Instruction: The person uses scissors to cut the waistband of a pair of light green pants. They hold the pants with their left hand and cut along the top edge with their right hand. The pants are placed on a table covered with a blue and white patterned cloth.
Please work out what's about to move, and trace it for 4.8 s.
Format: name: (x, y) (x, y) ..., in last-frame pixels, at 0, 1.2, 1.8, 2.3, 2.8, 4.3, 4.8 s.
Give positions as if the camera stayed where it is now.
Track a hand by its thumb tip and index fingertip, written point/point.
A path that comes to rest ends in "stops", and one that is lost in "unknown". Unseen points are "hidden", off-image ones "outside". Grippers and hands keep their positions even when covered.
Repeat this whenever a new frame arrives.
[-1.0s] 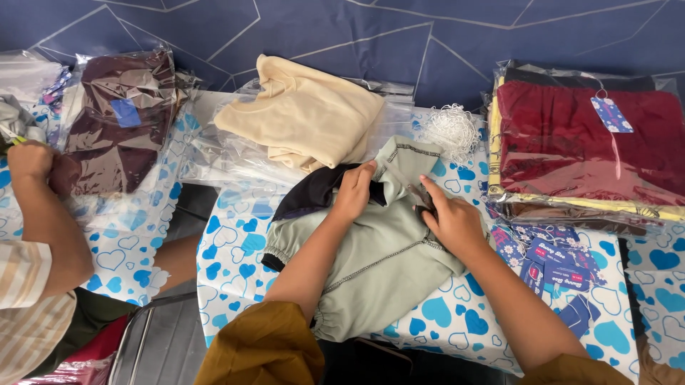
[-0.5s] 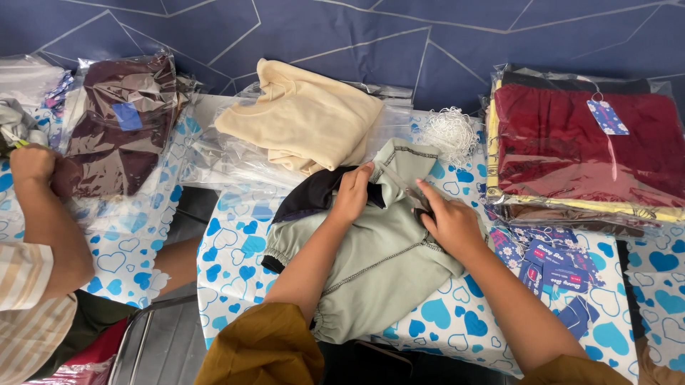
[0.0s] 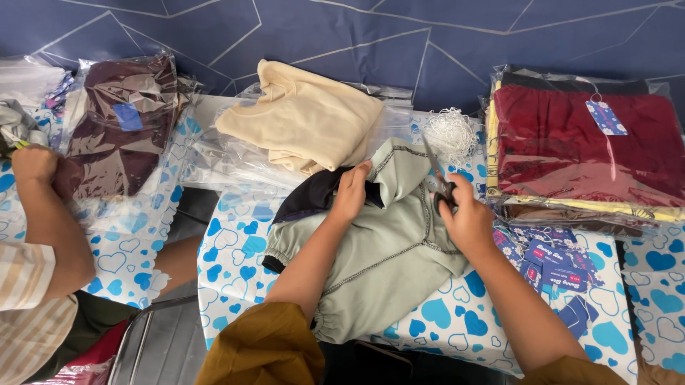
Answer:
black-handled scissors: (441, 182) (429, 192) (421, 193) (420, 192) (421, 195) (420, 194) (430, 192)
left hand: (360, 166)/(373, 164) (383, 174)/(378, 153) (391, 172)/(392, 155) (383, 170)/(393, 170) (384, 169)/(394, 169) (383, 167)/(385, 154) (380, 170)/(380, 161)
right hand: (438, 201)/(451, 177) (431, 208)/(438, 172) (427, 210)/(427, 172) (426, 207)/(433, 175) (424, 209)/(429, 173) (426, 208)/(428, 173) (431, 205)/(437, 173)

